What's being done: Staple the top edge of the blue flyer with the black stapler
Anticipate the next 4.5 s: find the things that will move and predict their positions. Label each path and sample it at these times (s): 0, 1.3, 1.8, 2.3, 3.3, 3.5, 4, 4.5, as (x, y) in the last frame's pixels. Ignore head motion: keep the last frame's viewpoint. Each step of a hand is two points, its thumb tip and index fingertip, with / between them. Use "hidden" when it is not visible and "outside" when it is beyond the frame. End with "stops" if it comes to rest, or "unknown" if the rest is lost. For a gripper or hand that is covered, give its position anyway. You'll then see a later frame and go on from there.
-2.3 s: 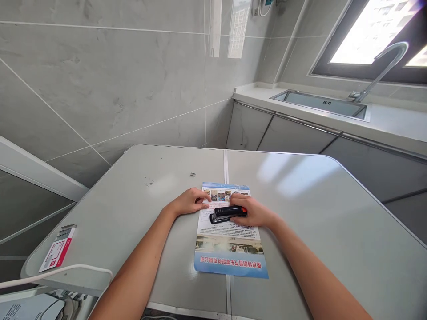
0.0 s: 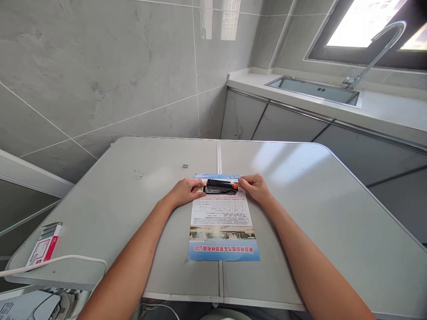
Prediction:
black stapler: (222, 187) (221, 187) (220, 188) (225, 180) (223, 179) (231, 176) (227, 182) (224, 184)
short staple strip pieces: hidden hidden hidden hidden hidden (192, 173) (194, 179) (203, 186)
left hand: (205, 194)/(204, 190) (205, 195)/(203, 191) (205, 194)/(205, 188) (202, 179)/(207, 176) (198, 179)/(203, 175) (193, 170)/(195, 169) (196, 180)/(200, 176) (202, 188)/(202, 185)
right hand: (238, 179)/(242, 191) (238, 179)/(243, 191) (221, 192)/(219, 184) (230, 186)/(224, 178) (230, 185)/(222, 180) (232, 180)/(231, 174) (226, 187)/(225, 179) (223, 188)/(223, 180)

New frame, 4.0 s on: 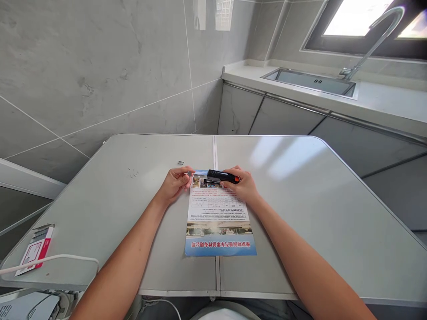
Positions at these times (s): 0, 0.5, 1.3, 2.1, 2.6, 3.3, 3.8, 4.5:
small strip of staples: (181, 163) (181, 163) (181, 163) (181, 163) (181, 163) (184, 166) (187, 168) (199, 176)
short staple strip pieces: (187, 176) (197, 183) (203, 188) (238, 162) (260, 166) stops
left hand: (190, 177)/(194, 173) (197, 184)/(197, 181) (202, 192)/(201, 185) (193, 171)/(192, 174) (182, 170)/(187, 166) (181, 171)/(187, 169) (186, 168)/(192, 166) (200, 181)/(204, 181)
right hand: (221, 183)/(221, 174) (219, 184)/(219, 176) (212, 194)/(207, 193) (242, 166)/(241, 166) (262, 166)/(262, 169) (244, 165)/(243, 169) (223, 180)/(219, 176) (220, 183)/(218, 177)

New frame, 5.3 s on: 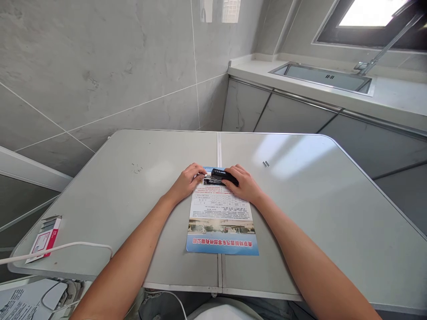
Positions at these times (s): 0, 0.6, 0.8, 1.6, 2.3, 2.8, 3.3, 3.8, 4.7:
black stapler: (222, 178) (222, 177) (222, 177) (218, 186) (246, 161) (256, 162) (251, 164) (249, 168) (244, 167)
blue flyer: (221, 209) (221, 209) (221, 209) (221, 209) (222, 208) (218, 205) (216, 202) (216, 203) (215, 206)
left hand: (204, 175)/(207, 176) (204, 179)/(208, 178) (198, 177)/(204, 177) (209, 188)/(208, 181) (204, 177)/(204, 166) (201, 176)/(201, 171) stops
right hand: (223, 180)/(221, 175) (224, 180)/(222, 175) (224, 180)/(222, 175) (220, 187)/(215, 182) (249, 162)/(248, 156) (257, 161)/(258, 156) (252, 164)/(252, 159) (247, 170)/(243, 163) (246, 167)/(236, 161)

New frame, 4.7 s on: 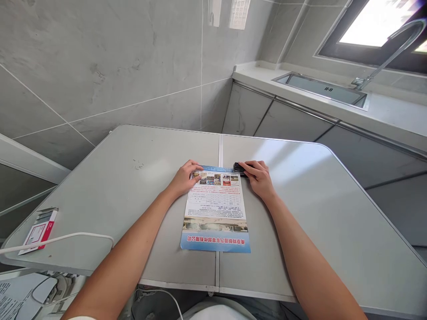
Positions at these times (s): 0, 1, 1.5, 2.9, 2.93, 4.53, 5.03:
black stapler: (244, 170) (242, 169) (241, 170) (224, 180) (222, 181) (272, 199) (272, 199)
blue flyer: (216, 206) (215, 207) (215, 206) (217, 208) (217, 208) (268, 220) (268, 220)
left hand: (201, 177)/(204, 171) (201, 177)/(205, 169) (201, 177)/(203, 164) (199, 173)/(203, 166) (198, 172)/(202, 166) (198, 167)/(201, 169) (169, 155)/(169, 155)
right hand: (247, 170)/(238, 163) (247, 171)/(236, 165) (244, 172)/(233, 166) (228, 183)/(228, 177) (227, 184)/(226, 178) unknown

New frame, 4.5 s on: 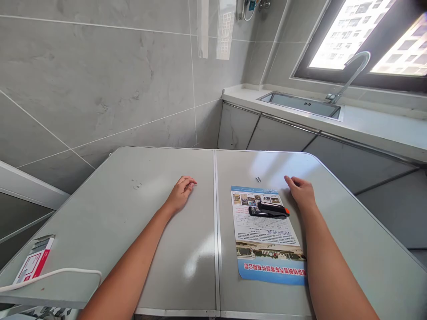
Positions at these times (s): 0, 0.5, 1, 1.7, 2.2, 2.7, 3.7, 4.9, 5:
black stapler: (269, 210) (269, 210) (269, 210) (269, 210) (270, 210) (237, 223) (186, 220) stops
blue flyer: (266, 232) (266, 232) (266, 232) (266, 232) (266, 232) (234, 246) (182, 249) stops
left hand: (194, 184)/(198, 185) (167, 174)/(166, 173) (169, 174)/(167, 175) (167, 172)/(162, 184) (168, 172)/(162, 185) (169, 173)/(164, 186) (186, 199)/(188, 196) (187, 200)/(187, 200) (188, 200)/(187, 199)

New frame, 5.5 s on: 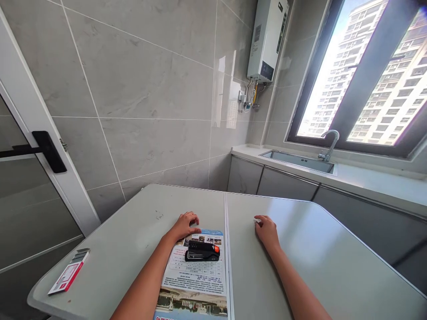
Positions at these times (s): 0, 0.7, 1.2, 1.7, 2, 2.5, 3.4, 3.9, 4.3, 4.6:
short staple strip pieces: (258, 221) (225, 219) (201, 217) (201, 217) (201, 217) (201, 217) (201, 217) (201, 217) hidden hidden
left hand: (202, 231)/(198, 226) (193, 210)/(186, 220) (179, 201)/(178, 214) (158, 199)/(173, 193) (158, 200)/(175, 190) (162, 199)/(173, 192) (166, 199)/(173, 207) (197, 214)/(196, 224) (209, 231)/(210, 230) (210, 227)/(208, 230)
right hand: (257, 223)/(252, 219) (206, 216)/(206, 214) (268, 225)/(284, 234) (274, 229)/(285, 234) (273, 230)/(283, 234) (271, 231)/(283, 235) (271, 231)/(282, 235) (269, 232)/(282, 236) (264, 235)/(279, 240) (245, 236)/(250, 245)

